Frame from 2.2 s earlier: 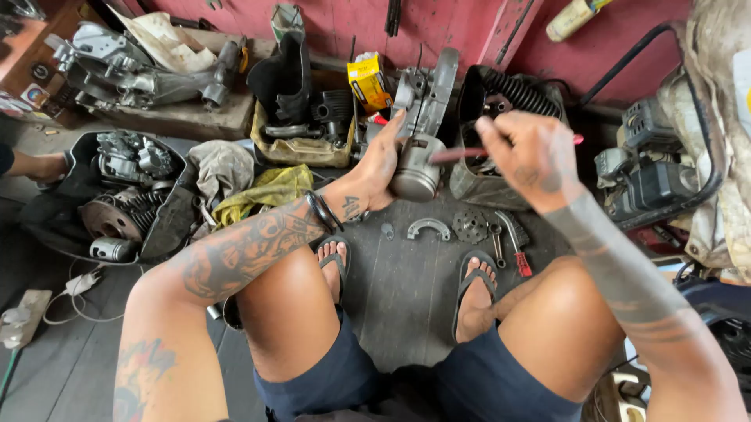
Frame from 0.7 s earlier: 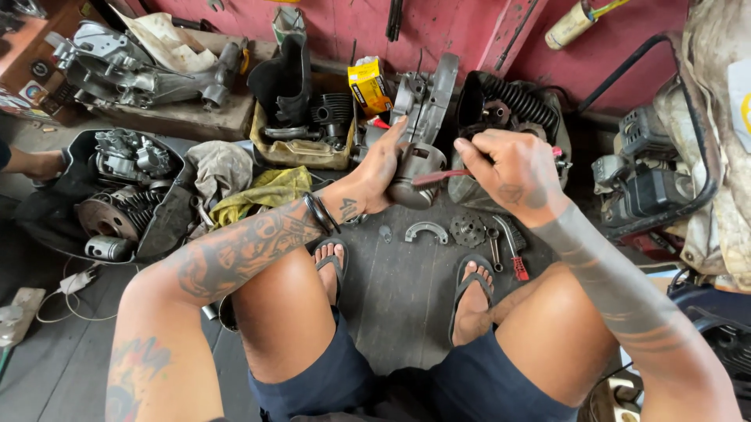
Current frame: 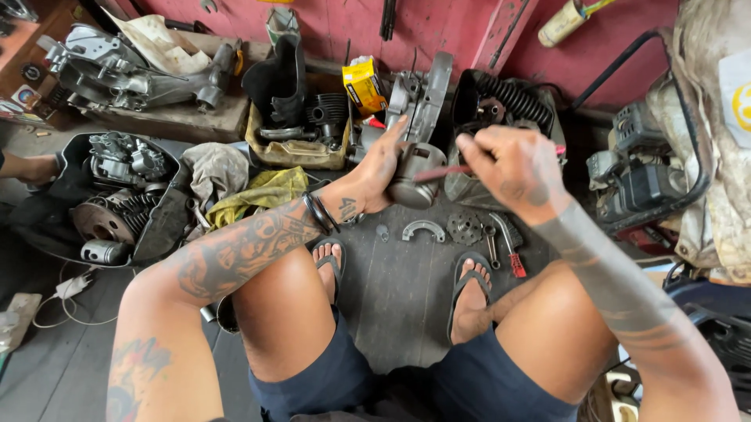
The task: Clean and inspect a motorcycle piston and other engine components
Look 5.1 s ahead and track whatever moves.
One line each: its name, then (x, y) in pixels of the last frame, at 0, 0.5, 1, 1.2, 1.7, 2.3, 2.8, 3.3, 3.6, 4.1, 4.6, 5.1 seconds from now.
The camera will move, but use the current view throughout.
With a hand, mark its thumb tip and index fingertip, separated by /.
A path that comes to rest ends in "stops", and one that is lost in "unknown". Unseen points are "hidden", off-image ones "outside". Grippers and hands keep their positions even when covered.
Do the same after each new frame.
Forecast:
silver metal piston: (418, 177) (417, 176) (420, 179) (420, 181) (429, 164) (419, 177) (420, 178) (416, 181) stops
red toothbrush: (472, 166) (486, 155) (476, 173) (482, 165) (495, 155) (485, 172) (484, 159) (477, 169) (474, 157) (451, 169) (464, 152) (455, 163)
left hand: (410, 119)/(431, 139) (413, 119)/(420, 125) (420, 118)/(439, 137) (415, 103)/(444, 146) (424, 103)/(447, 121) (415, 117)/(436, 151) (430, 103)/(457, 141) (417, 120)/(438, 146) (417, 117)/(447, 137) (408, 130)/(425, 133) (411, 114)/(450, 126) (411, 118)/(438, 138)
right hand: (464, 140)/(491, 166) (485, 121)/(507, 163) (466, 146)/(495, 173) (477, 138)/(499, 166) (488, 128)/(513, 157) (474, 144)/(500, 170) (478, 130)/(495, 158) (467, 138)/(491, 172) (468, 131)/(494, 160) (441, 144)/(471, 167) (458, 126)/(483, 152) (448, 138)/(474, 161)

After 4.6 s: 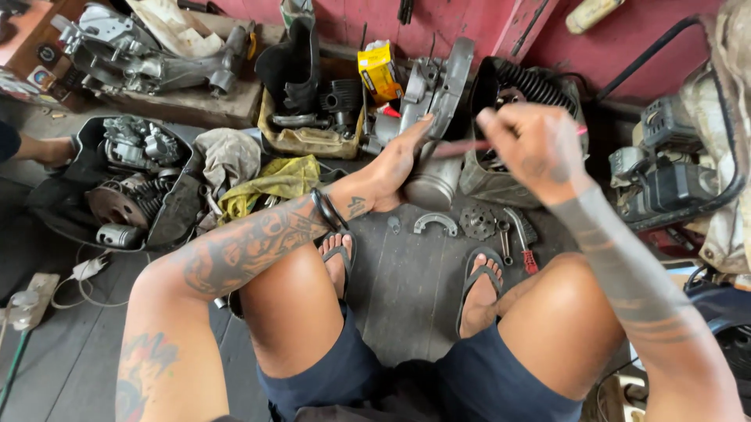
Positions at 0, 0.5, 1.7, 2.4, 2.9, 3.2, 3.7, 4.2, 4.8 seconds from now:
silver metal piston: (435, 177) (437, 178) (451, 176) (448, 168) (456, 171) (460, 171) (450, 168) stops
red toothbrush: (490, 144) (480, 155) (511, 159) (501, 167) (523, 140) (520, 141) (505, 148) (504, 140) (498, 154)
left hand: (439, 103)/(478, 116) (437, 107)/(463, 129) (425, 117)/(462, 138) (429, 105)/(460, 142) (447, 108)/(462, 125) (441, 101)/(465, 127) (442, 105)/(470, 138) (438, 104)/(470, 138) (441, 102)/(464, 136)
right hand: (486, 117)/(511, 145) (474, 129)/(500, 154) (507, 136)/(533, 157) (494, 134)/(520, 165) (522, 118)/(545, 145) (524, 118)/(538, 144) (501, 121)/(520, 150) (499, 115)/(518, 138) (487, 129)/(511, 152)

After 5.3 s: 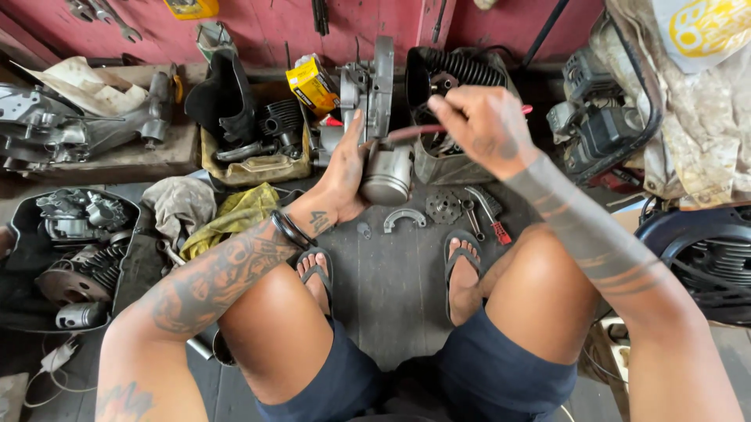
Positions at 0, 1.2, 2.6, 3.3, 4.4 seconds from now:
red toothbrush: (442, 127) (427, 154) (422, 149) (441, 138) (438, 138)
right hand: (435, 102)/(464, 127) (416, 125)/(445, 148) (413, 126)/(440, 143) (432, 116)/(457, 134) (428, 116)/(453, 133)

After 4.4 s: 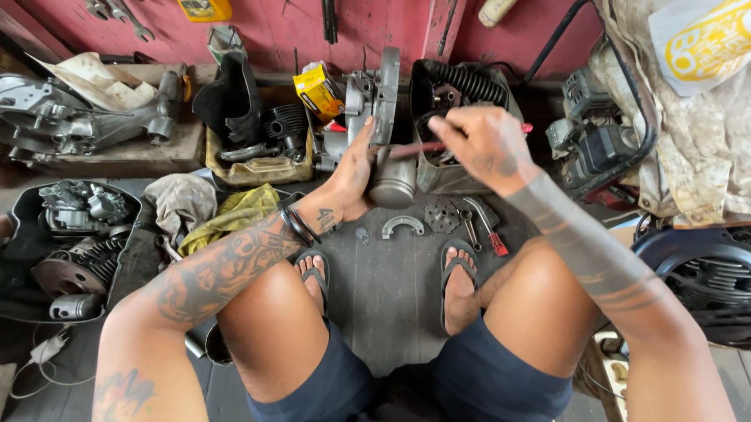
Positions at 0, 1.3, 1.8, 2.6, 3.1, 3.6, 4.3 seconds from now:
silver metal piston: (393, 177) (394, 181) (398, 184) (399, 187) (398, 189) (398, 192) (391, 195)
red toothbrush: (445, 144) (449, 145) (433, 172) (441, 152) (439, 160) (429, 174) (424, 171)
left hand: (376, 116)/(407, 146) (373, 108)/(405, 139) (382, 123)/(413, 154) (388, 112)/(421, 148) (387, 117)/(422, 151) (385, 117)/(413, 151) (374, 113)/(409, 141)
right hand: (436, 122)/(460, 140) (443, 119)/(470, 142) (418, 145)/(447, 164) (436, 122)/(456, 150) (432, 136)/(450, 153) (416, 145)/(438, 174) (414, 146)/(437, 168)

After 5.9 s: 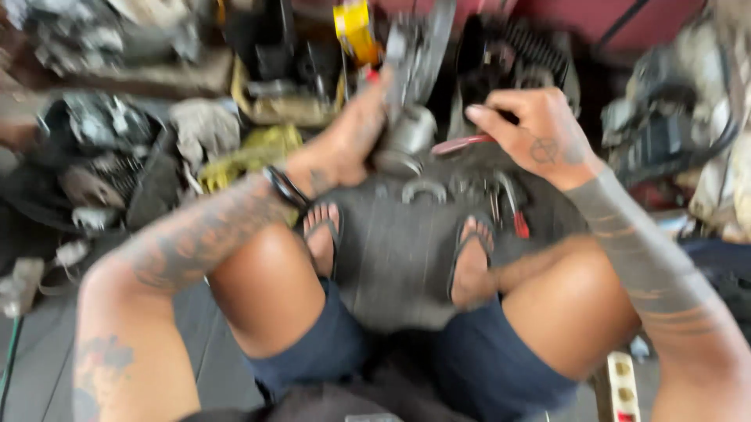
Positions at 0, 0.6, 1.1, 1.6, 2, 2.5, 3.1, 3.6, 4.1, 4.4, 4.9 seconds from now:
silver metal piston: (405, 141) (396, 147) (447, 124) (425, 111) (423, 105) (428, 103) (446, 109) (459, 117) (454, 111) (452, 86) (444, 158)
red toothbrush: (487, 138) hidden hidden hidden (562, 95) (576, 109) (597, 122) (500, 144) (524, 109) (504, 104) (492, 141)
left hand: (386, 69)/(414, 93) (380, 95)/(402, 107) (421, 70)/(469, 83) (367, 55)/(429, 66) (381, 59)/(433, 64) (392, 62)/(431, 63) (417, 65)/(451, 69) (457, 63)/(483, 68) (431, 61)/(465, 51) (423, 53)/(456, 52) (419, 123)/(446, 134)

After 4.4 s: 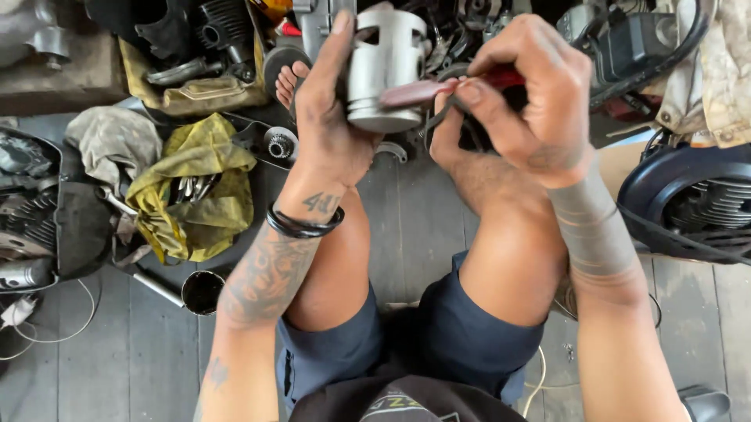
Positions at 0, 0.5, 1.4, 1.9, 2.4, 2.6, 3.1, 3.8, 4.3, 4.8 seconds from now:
silver metal piston: (387, 70) (399, 150) (410, 144) (415, 149) (414, 149) (414, 148) (418, 152) (418, 144) (411, 143) (418, 143)
red toothbrush: (455, 86) (449, 127) (455, 147) (462, 147) (467, 131) (465, 133) (463, 152) (451, 173) (460, 163) (465, 156)
left hand: (340, 36)/(385, 21) (361, 115)/(397, 119) (382, 116)/(400, 122) (391, 116)/(406, 124) (389, 114)/(406, 123) (385, 111)/(403, 122) (391, 117)/(411, 129) (388, 105)/(417, 123) (390, 110)/(420, 123) (389, 115)/(424, 131)
right hand: (460, 82)/(476, 73) (447, 133)/(463, 122) (452, 146)/(470, 138) (454, 151)/(474, 143) (458, 143)/(477, 138) (460, 139)/(478, 135) (458, 146)/(477, 140) (462, 162)/(478, 150) stops

